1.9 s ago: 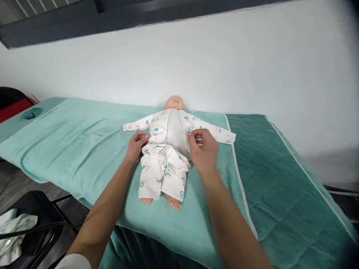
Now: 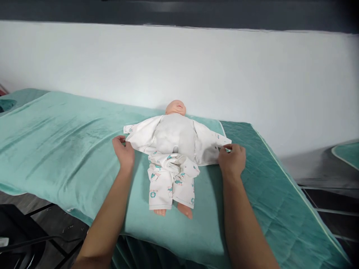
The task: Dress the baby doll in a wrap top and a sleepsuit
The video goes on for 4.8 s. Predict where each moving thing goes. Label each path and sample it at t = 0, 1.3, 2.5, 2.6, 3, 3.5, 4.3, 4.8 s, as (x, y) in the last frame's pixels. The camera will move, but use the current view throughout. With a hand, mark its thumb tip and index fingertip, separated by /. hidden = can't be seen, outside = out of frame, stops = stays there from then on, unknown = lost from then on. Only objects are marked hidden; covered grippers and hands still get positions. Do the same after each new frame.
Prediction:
white printed baby top: (197, 140) (201, 130) stops
white printed baby pants: (172, 179) (172, 182) (174, 169) stops
left hand: (127, 141)/(125, 138) (163, 161)/(162, 157) (158, 131)/(153, 133) (159, 126)/(155, 127) (161, 128)/(159, 129) (160, 131)/(157, 132) (156, 140)/(157, 136) (155, 145)/(158, 137)
right hand: (223, 146)/(222, 147) (181, 161)/(185, 163) (193, 136)/(199, 148) (193, 137)/(200, 148) (193, 143)/(198, 148) (194, 140)/(194, 143) (192, 141)/(194, 145) (190, 148)/(192, 147)

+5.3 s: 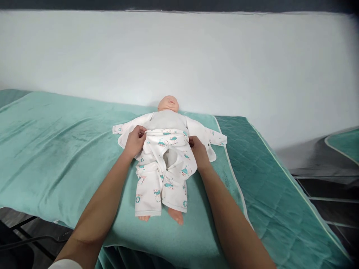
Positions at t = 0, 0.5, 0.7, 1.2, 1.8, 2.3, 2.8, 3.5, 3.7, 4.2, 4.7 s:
left hand: (148, 135)/(147, 133) (147, 133)/(152, 134) (150, 134)/(152, 132) (153, 138)/(151, 130) (153, 141)/(156, 136) (152, 145)/(155, 135) (153, 141)/(152, 136) (155, 129)/(156, 128) (157, 131)/(156, 126) (159, 132)/(156, 133) (157, 121)/(153, 123)
right hand: (182, 144)/(186, 143) (179, 144)/(184, 138) (179, 144)/(183, 138) (182, 140)/(186, 137) (183, 140)/(184, 138) (180, 142)/(186, 137) (181, 141)/(181, 137) (187, 137)/(187, 134) (185, 137)/(185, 134) (179, 139)/(183, 138) (178, 125)/(186, 136)

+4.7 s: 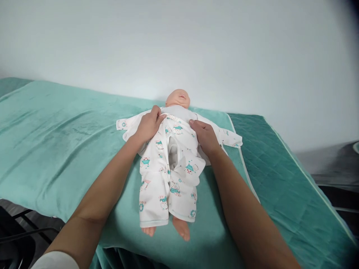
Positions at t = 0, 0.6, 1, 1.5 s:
white printed baby pants: (169, 168) (171, 164) (172, 165) (174, 160)
left hand: (164, 115)/(160, 117) (167, 113)/(163, 115) (166, 111)/(164, 114) (168, 105)/(165, 106)
right hand: (189, 121)/(197, 133) (195, 122)/(196, 122) (193, 123)/(194, 125) (194, 116)/(195, 121)

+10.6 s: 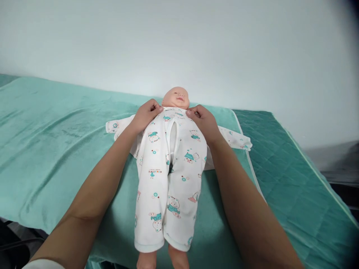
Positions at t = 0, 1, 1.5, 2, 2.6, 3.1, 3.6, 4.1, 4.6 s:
white printed baby top: (220, 134) (220, 134) (220, 134) (220, 134) (208, 154) (189, 148) (188, 147) (179, 146) (177, 147)
white printed baby pants: (170, 170) (166, 186) (166, 174) (168, 200) stops
left hand: (163, 109)/(158, 112) (145, 168)/(152, 161) (155, 159)/(158, 146) (135, 173)/(137, 179) (119, 142)/(115, 137) (117, 142)/(117, 147) (135, 136)/(130, 149) (169, 109)/(167, 110) (173, 99)/(170, 103)
right hand: (186, 113)/(190, 118) (190, 178)/(187, 168) (183, 172)/(182, 172) (192, 181)/(191, 190) (225, 162)/(229, 162) (178, 204)/(185, 205) (187, 109)/(189, 120) (184, 117)/(185, 120) (187, 112)/(182, 114)

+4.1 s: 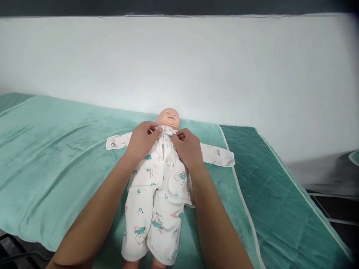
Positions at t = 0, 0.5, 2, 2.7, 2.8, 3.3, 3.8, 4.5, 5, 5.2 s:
left hand: (160, 129)/(159, 130) (163, 121)/(161, 124) (167, 131)/(167, 130) (167, 131)/(167, 135) (167, 131)/(166, 136) (166, 131)/(166, 135) (167, 132)/(169, 131) (168, 131)/(168, 132) (167, 130)/(165, 133) (166, 130)/(165, 133)
right hand: (173, 135)/(174, 137) (175, 131)/(172, 132) (170, 135)/(169, 131) (173, 135)/(171, 134) (173, 135)/(171, 135) (171, 135)/(170, 134) (172, 135)/(170, 135) (173, 131)/(173, 141) stops

